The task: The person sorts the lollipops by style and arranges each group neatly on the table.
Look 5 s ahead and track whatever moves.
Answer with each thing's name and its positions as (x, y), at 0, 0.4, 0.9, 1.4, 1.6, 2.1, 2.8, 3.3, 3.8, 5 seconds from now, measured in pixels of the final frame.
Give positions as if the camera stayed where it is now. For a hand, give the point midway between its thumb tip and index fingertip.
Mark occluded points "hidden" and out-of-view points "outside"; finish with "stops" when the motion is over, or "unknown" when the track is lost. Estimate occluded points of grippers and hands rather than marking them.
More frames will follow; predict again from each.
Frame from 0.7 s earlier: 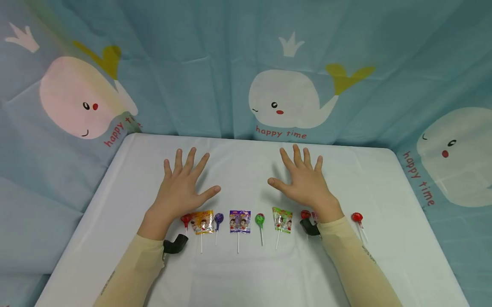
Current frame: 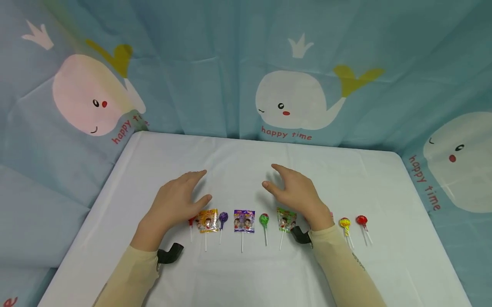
orange packet lollipop: (208, 222) (208, 222) (208, 222) (207, 222) (208, 222) (208, 214) (201, 191) (195, 178) (192, 173) (191, 173)
left hand: (201, 185) (201, 208) (207, 220) (206, 224) (206, 224) (207, 216) (198, 192) (191, 180) (189, 174) (187, 176)
right hand: (263, 175) (253, 182) (249, 188) (248, 190) (247, 191) (244, 195) (235, 212) (234, 220) (234, 223) (237, 224)

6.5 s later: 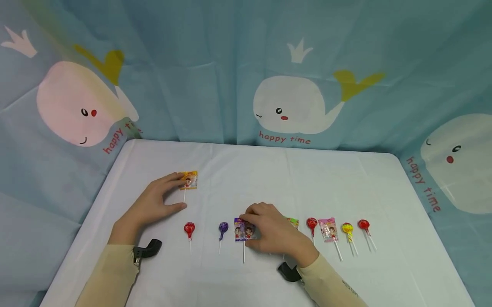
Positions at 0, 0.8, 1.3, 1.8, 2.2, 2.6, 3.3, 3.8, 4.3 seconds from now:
purple packet lollipop: (244, 229) (245, 227) (245, 220) (241, 210) (238, 204) (233, 193) (223, 182) (217, 178) (211, 180)
right hand: (238, 233) (238, 230) (238, 223) (235, 214) (230, 207) (226, 197) (216, 185) (210, 180) (203, 182)

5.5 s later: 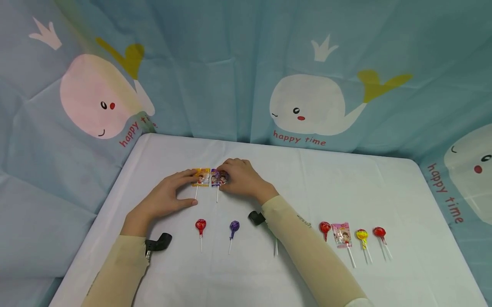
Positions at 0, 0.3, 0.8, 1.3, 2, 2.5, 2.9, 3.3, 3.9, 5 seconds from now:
right hand: (212, 180) (212, 180) (213, 180) (215, 176) (230, 184) (249, 196) (258, 207) (273, 216) (285, 226) (295, 234)

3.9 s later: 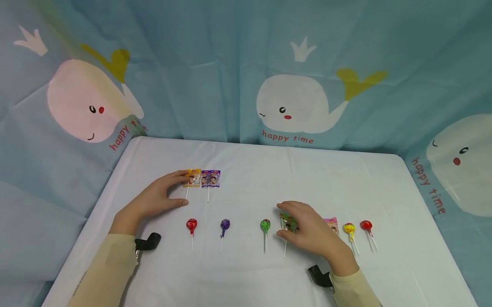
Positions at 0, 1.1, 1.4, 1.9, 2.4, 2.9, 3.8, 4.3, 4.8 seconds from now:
green packet lollipop: (289, 224) (290, 226) (290, 226) (289, 227) (290, 225) (289, 221) (286, 213) (279, 212) (270, 206)
right hand: (273, 222) (283, 230) (283, 229) (283, 230) (283, 229) (284, 224) (281, 215) (274, 213) (266, 210)

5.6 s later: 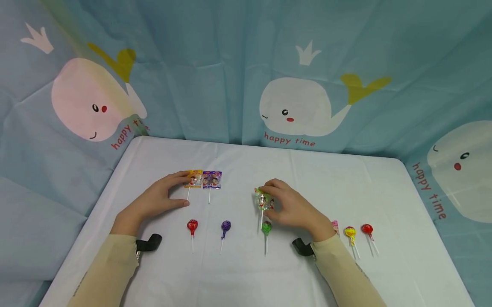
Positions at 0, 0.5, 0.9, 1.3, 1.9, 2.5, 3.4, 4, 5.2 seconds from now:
green packet lollipop: (264, 200) (259, 196) (256, 193) (252, 188) (247, 185) (242, 178) (230, 176) (228, 178) (229, 180)
right hand: (258, 203) (253, 199) (250, 195) (247, 191) (241, 187) (236, 180) (223, 178) (220, 180) (221, 181)

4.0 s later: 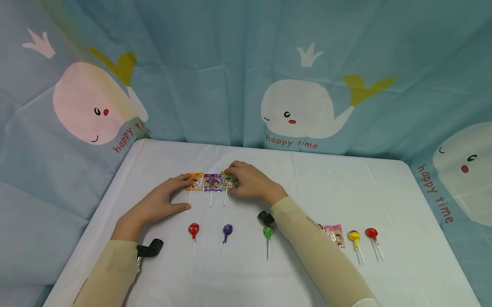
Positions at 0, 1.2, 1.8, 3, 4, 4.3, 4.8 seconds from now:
right hand: (221, 183) (222, 184) (223, 182) (239, 185) (259, 199) (268, 202) (286, 206)

